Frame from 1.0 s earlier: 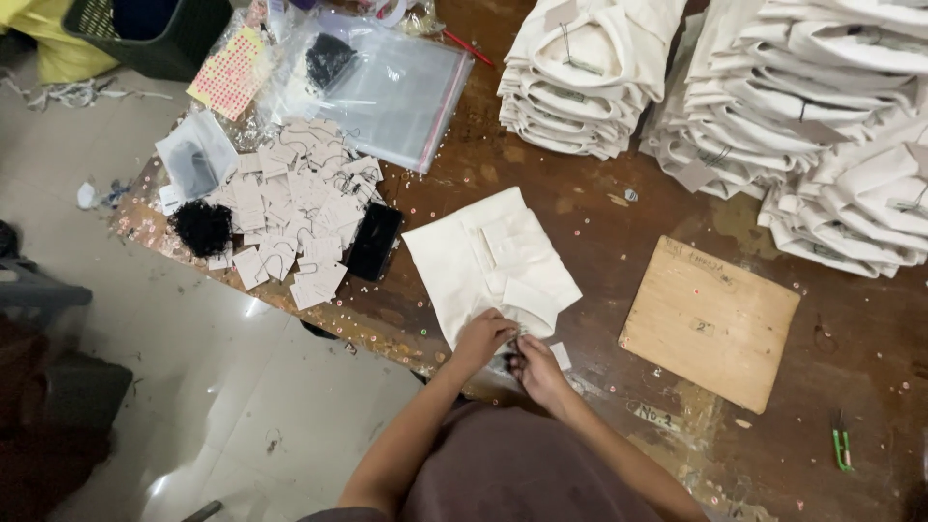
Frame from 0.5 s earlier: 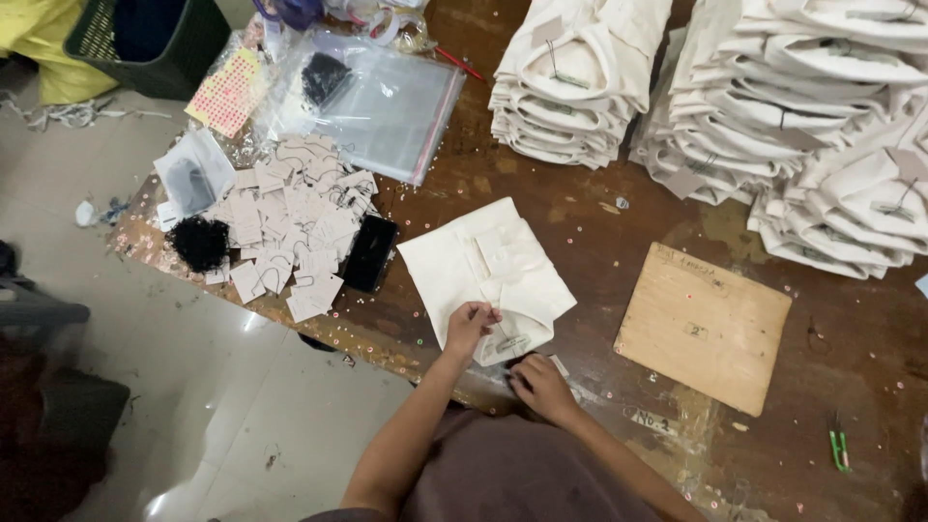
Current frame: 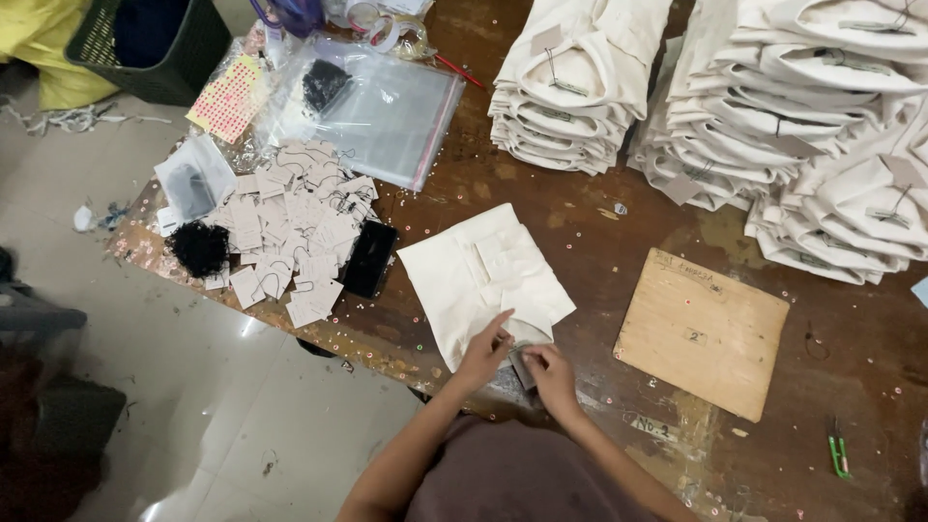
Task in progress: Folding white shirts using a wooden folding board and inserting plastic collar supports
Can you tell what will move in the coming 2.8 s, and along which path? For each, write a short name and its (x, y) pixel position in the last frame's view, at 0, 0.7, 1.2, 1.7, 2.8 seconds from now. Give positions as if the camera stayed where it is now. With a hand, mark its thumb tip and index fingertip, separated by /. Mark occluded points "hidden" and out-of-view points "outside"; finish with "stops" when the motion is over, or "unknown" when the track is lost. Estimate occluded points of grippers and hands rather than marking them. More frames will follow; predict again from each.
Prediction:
folded white shirt: (486, 284) (485, 283) (484, 278) (470, 285) outside
paper hang tag with black string: (523, 370) (523, 369) hidden hidden outside
left hand: (511, 339)/(512, 311) (521, 342)/(521, 319) (482, 349)/(486, 343) (467, 313)/(445, 318) (547, 31)/(548, 1)
right hand: (526, 356)/(525, 355) (525, 346)/(521, 344) (535, 366)/(529, 358) (505, 272)/(513, 276) (583, 131)/(594, 154)

